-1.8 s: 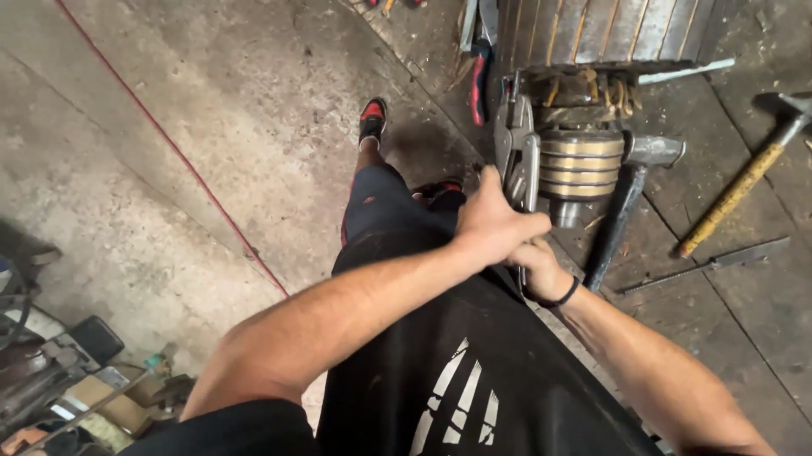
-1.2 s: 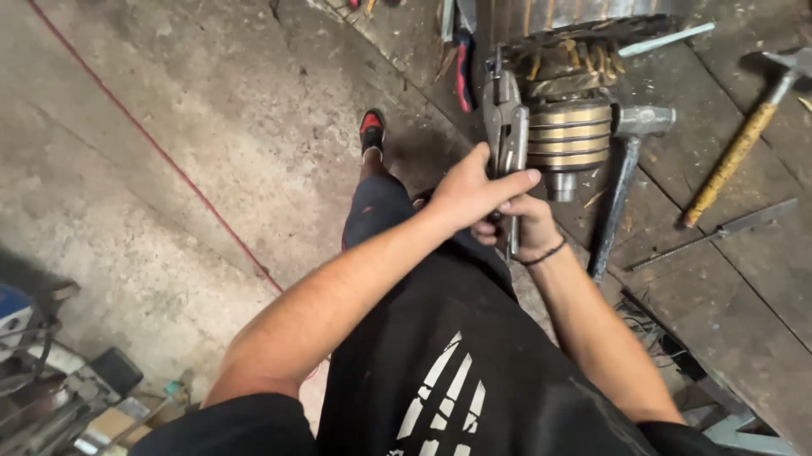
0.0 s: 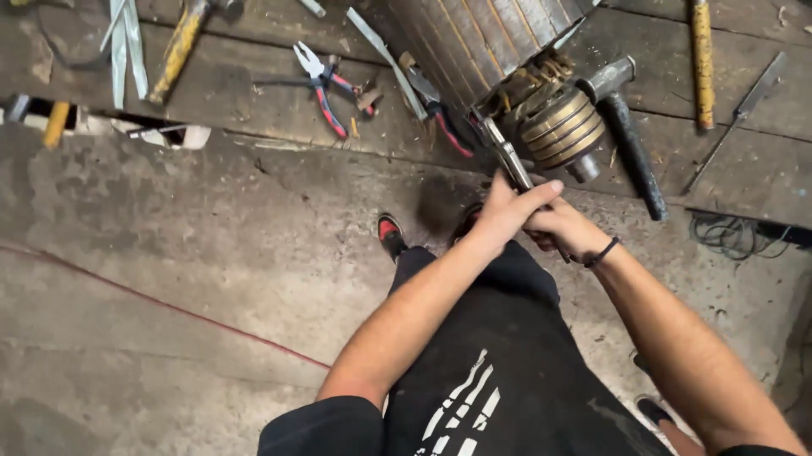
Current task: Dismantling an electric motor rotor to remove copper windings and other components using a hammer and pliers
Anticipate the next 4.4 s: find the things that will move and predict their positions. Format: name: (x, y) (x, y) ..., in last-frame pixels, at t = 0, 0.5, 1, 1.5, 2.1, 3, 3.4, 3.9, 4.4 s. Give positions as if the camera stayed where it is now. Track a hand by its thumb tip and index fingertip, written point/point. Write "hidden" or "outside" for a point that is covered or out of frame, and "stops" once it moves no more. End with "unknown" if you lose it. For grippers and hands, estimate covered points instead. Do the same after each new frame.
silver locking pliers: (514, 171) (509, 170) (520, 169) (511, 166) (514, 177) (497, 167) (500, 158) (484, 171) (511, 174)
left hand: (559, 183)/(532, 167) (556, 181)/(523, 166) (555, 166)/(528, 168) (542, 193)/(538, 168) (539, 141)/(525, 140) (458, 143)/(504, 150) (507, 155)/(496, 146) (513, 161)/(497, 157) (541, 154)/(519, 158)
right hand: (519, 220)/(524, 219) (537, 228)/(513, 226) (536, 222)/(532, 215) (516, 232)/(538, 217) (543, 213)/(515, 222) (503, 222)/(509, 229) (506, 205)/(510, 206) (523, 213)/(507, 213) (523, 208)/(518, 211)

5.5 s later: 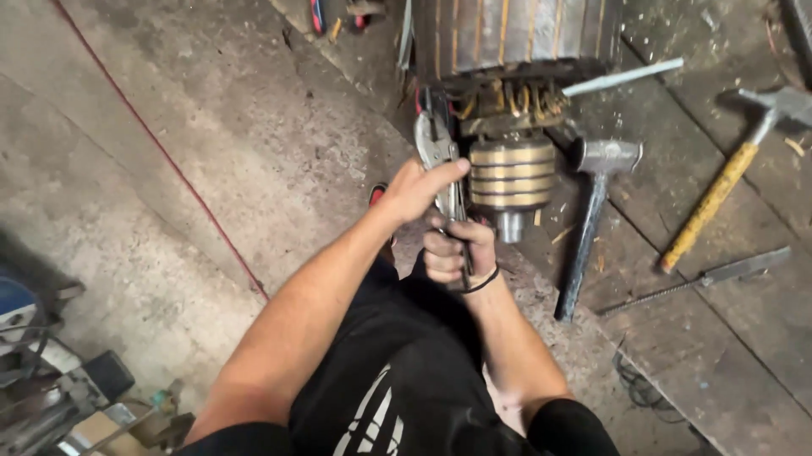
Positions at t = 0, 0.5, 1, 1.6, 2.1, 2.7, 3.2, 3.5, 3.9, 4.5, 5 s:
silver locking pliers: (444, 177) (434, 177) (443, 193) (441, 193) (439, 190) (448, 186) (450, 187) (462, 192) (452, 218) (476, 215) (436, 225)
electric motor rotor: (514, 63) (514, 63) (514, 63) (514, 63) (514, 63) (514, 63) (498, 110) (495, 58) (465, 44) stops
left hand: (472, 160)/(461, 168) (426, 155)/(453, 192) (455, 198)/(454, 179) (456, 210)/(456, 187) (458, 215)/(459, 189) (464, 224)/(464, 195) (463, 222)/(461, 200) (467, 215)/(455, 188) (450, 236)/(469, 252) (473, 248)/(483, 282) (419, 275)/(420, 289)
right hand: (452, 228)/(434, 221) (392, 226)/(402, 225) (419, 255)/(423, 235) (425, 248)/(428, 249) (422, 249)/(426, 246) (433, 260)/(441, 248) (436, 273)/(442, 243) (447, 286)/(446, 269) (426, 280)/(458, 271) (434, 261)/(459, 269) (431, 292)/(435, 301)

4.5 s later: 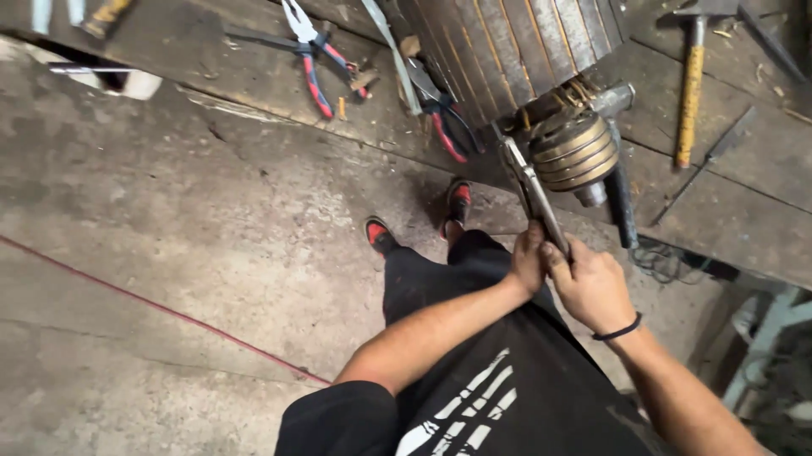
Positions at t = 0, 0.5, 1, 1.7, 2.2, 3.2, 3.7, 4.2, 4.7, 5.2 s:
silver locking pliers: (533, 193) (529, 216) (524, 207) (515, 196) (508, 190) (487, 176) (484, 174) (460, 202) (452, 217) (489, 162)
yellow-handled hammer: (691, 79) (691, 79) (691, 79) (691, 79) (691, 79) (691, 79) (691, 79) (691, 79) (691, 79) (695, 51)
left hand: (533, 221)/(553, 243) (536, 263)/(534, 274) (510, 240)/(513, 274) (509, 221)/(506, 256) (509, 218)/(510, 265) (482, 195)/(487, 238) (456, 181)/(492, 198) (405, 228)/(415, 249) (489, 185)/(431, 166) (482, 245)/(493, 226)
right hand: (547, 244)/(558, 241) (579, 267)/(572, 274) (598, 262)/(566, 195) (603, 235)/(560, 178) (555, 239)/(541, 179) (558, 203)/(518, 170) (480, 224)/(482, 176) (500, 233)/(425, 199) (466, 222)/(442, 215) (664, 97)/(669, 95)

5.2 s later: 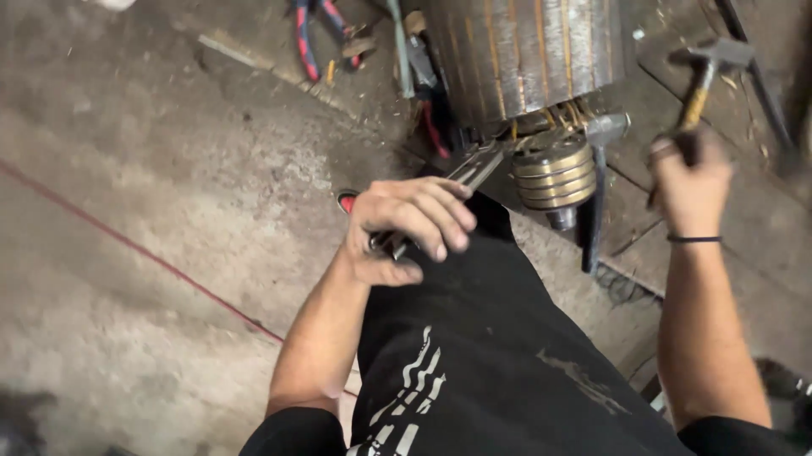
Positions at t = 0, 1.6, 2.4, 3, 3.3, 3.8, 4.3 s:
silver locking pliers: (450, 190) (421, 210) (415, 221) (517, 221) (522, 229) (375, 197) (438, 189)
black-handled club hammer: (599, 184) (506, 123) (481, 125) (645, 38) (707, 112) (588, 140) (588, 140)
left hand: (422, 275)/(441, 255) (336, 282)/(416, 259) (337, 252)/(394, 231) (489, 221)/(494, 187) (477, 208)/(484, 202) (381, 229)/(380, 226) (432, 239)/(437, 201)
right hand: (653, 148)/(658, 148) (588, 125)/(605, 106) (598, 80)/(605, 87) (700, 145)/(711, 93) (692, 177)/(709, 168) (638, 186)/(635, 169) (610, 228)/(481, 90)

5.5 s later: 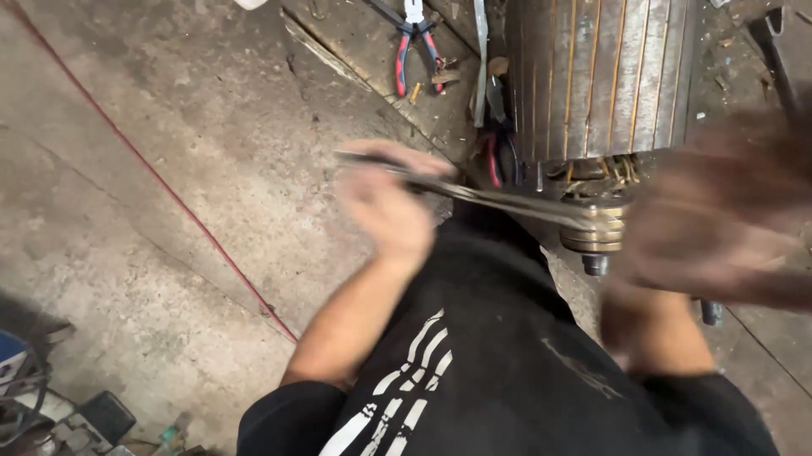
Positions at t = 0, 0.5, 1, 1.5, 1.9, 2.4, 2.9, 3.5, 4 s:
silver locking pliers: (457, 193) (512, 193) (574, 204) (477, 184) (451, 183) (436, 193) (439, 204) (426, 218) (468, 195)
left hand: (359, 161)/(385, 156) (508, 194)/(501, 197) (507, 194)/(530, 185) (392, 188)/(440, 182) (392, 180)/(435, 179) (402, 194)/(450, 186) (476, 235)/(454, 199) (440, 239)/(434, 208) (414, 251)/(445, 232)

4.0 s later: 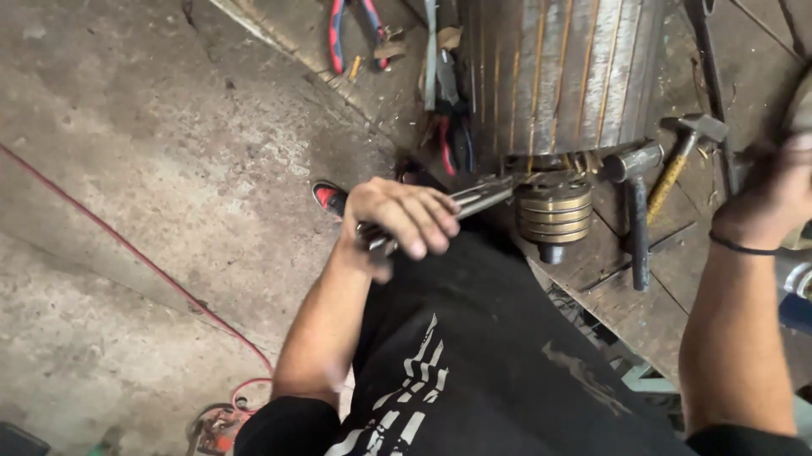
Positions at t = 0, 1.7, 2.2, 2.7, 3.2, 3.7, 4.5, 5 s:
silver locking pliers: (444, 209) (396, 225) (415, 230) (392, 240) (372, 240) (409, 232) (387, 241) (385, 250)
black-handled club hammer: (636, 203) (502, 157) (504, 165) (497, 167) (447, 158) (472, 142) (539, 113) (458, 172)
left hand: (385, 279)/(420, 252) (398, 263)/(398, 251) (345, 270)/(421, 261) (314, 279)/(401, 263) (312, 284)/(393, 266) (347, 281)/(406, 266) (320, 284)/(392, 264) (318, 284)/(391, 266)
right hand: (804, 138)/(783, 140) (649, 169)/(609, 135) (607, 206)/(609, 204) (603, 194)/(603, 183) (578, 174)/(572, 148) (594, 173)/(594, 153) (619, 92)/(644, 104) (552, 156)/(562, 137)

